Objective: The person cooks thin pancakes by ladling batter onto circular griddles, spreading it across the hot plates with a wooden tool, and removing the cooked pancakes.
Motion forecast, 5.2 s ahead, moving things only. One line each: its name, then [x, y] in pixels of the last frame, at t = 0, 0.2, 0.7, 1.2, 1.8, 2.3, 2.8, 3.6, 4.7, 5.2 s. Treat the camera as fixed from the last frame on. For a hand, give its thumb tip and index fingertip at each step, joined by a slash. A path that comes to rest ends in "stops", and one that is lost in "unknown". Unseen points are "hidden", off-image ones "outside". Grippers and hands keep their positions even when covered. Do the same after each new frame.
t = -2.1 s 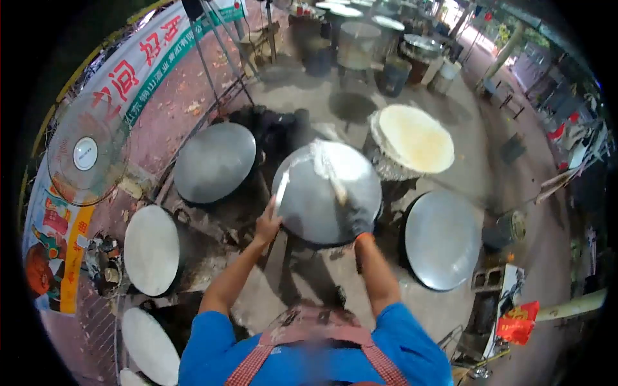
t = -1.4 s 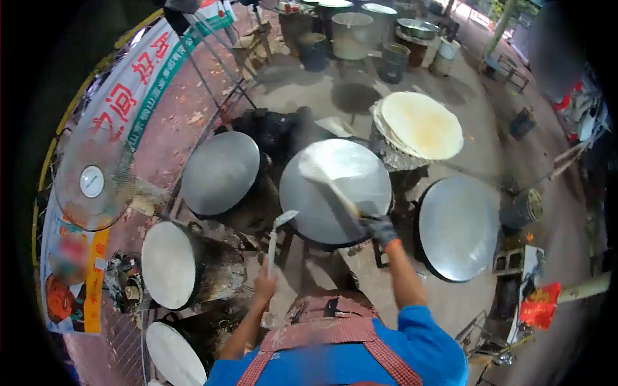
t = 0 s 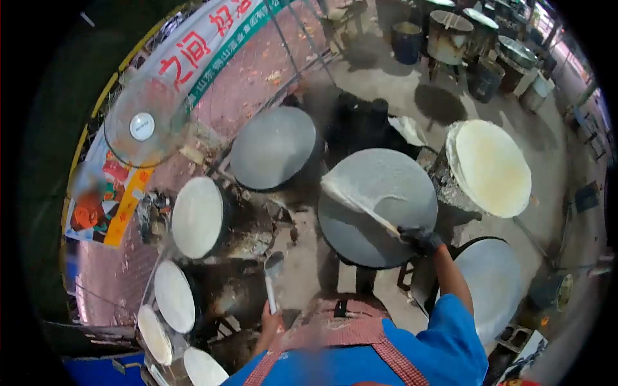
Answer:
metal ladle with white handle: [269, 283] [268, 285] [263, 293] [260, 299] [251, 306] [233, 302] [234, 311] [276, 305] [279, 259] [336, 253]
long wooden batter spreader: [369, 212] [402, 202] [362, 189] [355, 210] [390, 251] [350, 266] [386, 255] [424, 195] [412, 229] [379, 259]
left hand: [280, 312]/[271, 299] [280, 315]/[269, 301] [278, 321]/[264, 309] [275, 327]/[261, 316] [261, 332]/[251, 320] [238, 328]/[233, 313] [232, 337]/[238, 326] [272, 331]/[270, 334] [277, 277]/[272, 286] [333, 271]/[336, 270]
right hand: [408, 239]/[403, 233] [427, 236]/[422, 229] [406, 212]/[405, 212] [411, 216]/[412, 217] [441, 263]/[441, 261] [354, 309]/[361, 300] [376, 295]/[382, 292] [427, 240]/[431, 238] [413, 280]/[418, 270] [378, 302]/[385, 294]

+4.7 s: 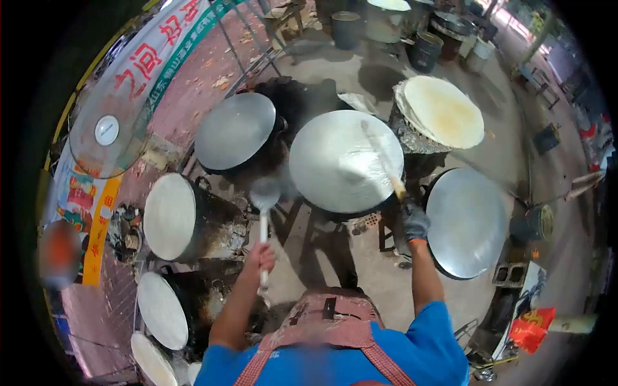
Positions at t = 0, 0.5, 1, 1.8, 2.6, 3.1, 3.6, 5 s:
metal ladle with white handle: [264, 220] [319, 197] [253, 289] outside hidden outside [189, 278] [184, 171]
long wooden batter spreader: [384, 162] [361, 202] [261, 201] outside hidden outside [267, 242] [239, 118]
left hand: [265, 241]/[262, 251] [321, 214]/[323, 216] [261, 300]/[265, 297] outside unknown
right hand: [400, 209]/[401, 200] [372, 245]/[377, 236] [322, 239]/[318, 235] outside outside outside [318, 239]/[321, 234] [246, 145]/[251, 140]

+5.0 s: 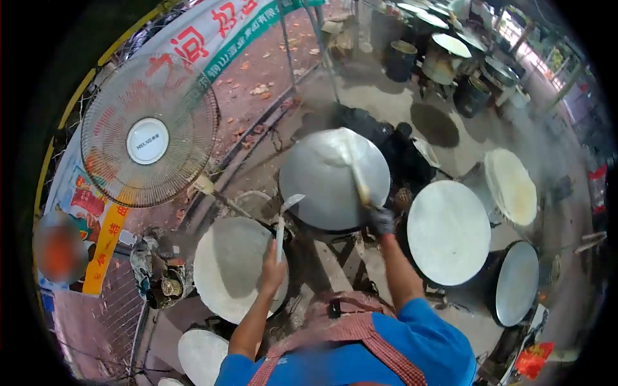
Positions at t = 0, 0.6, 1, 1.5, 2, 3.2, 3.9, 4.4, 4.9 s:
metal ladle with white handle: [281, 227] [282, 233] [283, 251] [286, 262] [278, 271] [261, 318] [259, 332] [276, 310] [270, 310]
long wooden batter spreader: [356, 171] [372, 148] [342, 154] [330, 171] [334, 191] [351, 230] [369, 210] [364, 203] [370, 159]
left hand: [280, 258]/[273, 237] [286, 265]/[276, 245] [302, 291]/[285, 277] [308, 295]/[290, 284] [306, 304]/[289, 293] [282, 348]/[264, 334] [282, 363]/[264, 349] [294, 343]/[282, 328] [291, 340]/[275, 325]
right hand: [366, 207]/[369, 201] [388, 184]/[386, 180] [379, 184]/[373, 179] [380, 180]/[378, 183] [389, 183]/[386, 185] [383, 267]/[382, 263] [382, 254]/[380, 250] [378, 240]/[378, 236] [377, 198]/[381, 194]

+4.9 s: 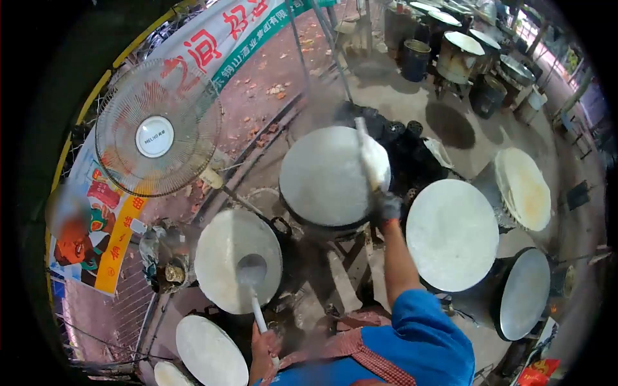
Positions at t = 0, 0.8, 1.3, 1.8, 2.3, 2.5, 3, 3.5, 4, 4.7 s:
metal ladle with white handle: [255, 299] [258, 278] [293, 208] [303, 265] [303, 361] outside outside outside outside outside
long wooden batter spreader: [368, 156] [349, 167] [376, 180] [334, 218] [319, 253] [315, 296] [252, 336] [161, 320] outside [153, 364]
thin round pancake: [238, 262] [238, 262] [238, 262] [238, 262] [238, 262] [238, 262] [235, 267] [184, 267] [177, 385] outside
left hand: [271, 331]/[259, 315] [261, 301]/[262, 314] [308, 224]/[302, 222] [304, 278]/[307, 278] [312, 374]/[318, 368] outside outside outside outside outside
right hand: [374, 196]/[379, 192] [385, 206]/[385, 198] [396, 229]/[398, 225] [381, 268]/[386, 255] [375, 275]/[370, 273] [368, 308]/[369, 300] [274, 302]/[265, 299] [168, 295]/[164, 289] outside [178, 370]/[180, 367]

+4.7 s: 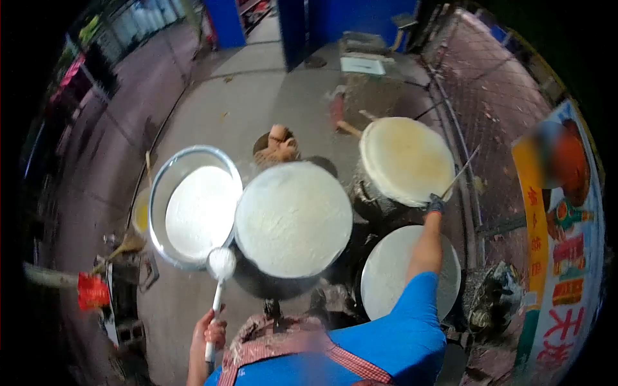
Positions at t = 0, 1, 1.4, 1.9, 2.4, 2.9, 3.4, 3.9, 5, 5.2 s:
metal ladle with white handle: [218, 292] [164, 255] [62, 189] [96, 203] [226, 335] outside outside [403, 364] [396, 369] [394, 371]
long wooden batter spreader: [460, 174] [194, 253] [117, 173] [156, 216] [265, 352] outside outside hidden hidden hidden
left hand: [210, 312]/[222, 308] [168, 248]/[162, 253] [63, 201]/[66, 198] [96, 208]/[95, 209] [219, 332]/[212, 339] outside [441, 385]/[459, 384] [373, 363]/[394, 360] [364, 374]/[384, 367] [362, 379]/[382, 371]
right hand: [431, 194]/[430, 197] [205, 272]/[216, 267] [135, 224]/[138, 215] [172, 257]/[181, 255] outside/[270, 385] outside outside unknown

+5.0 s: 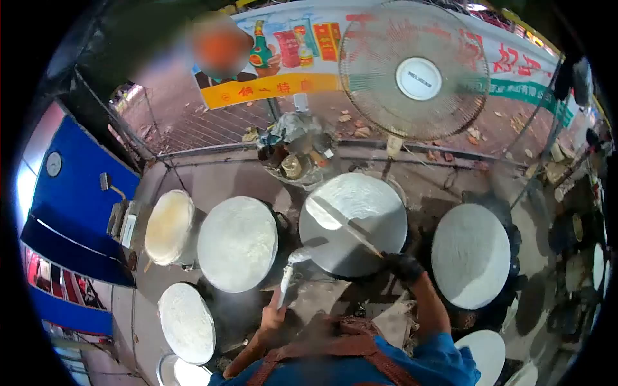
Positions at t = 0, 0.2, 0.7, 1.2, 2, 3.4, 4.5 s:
metal ladle with white handle: [288, 274] [287, 278] [278, 303] [270, 315] [239, 335] [263, 338] [257, 325]
long wooden batter spreader: hidden hidden hidden [346, 246] [341, 266] [386, 260] [364, 252]
left hand: [284, 308]/[277, 289] [286, 311]/[279, 292] [285, 333]/[269, 318] [280, 344]/[266, 332] [243, 363]/[237, 348] [257, 366]/[259, 353] [254, 346]/[249, 352]

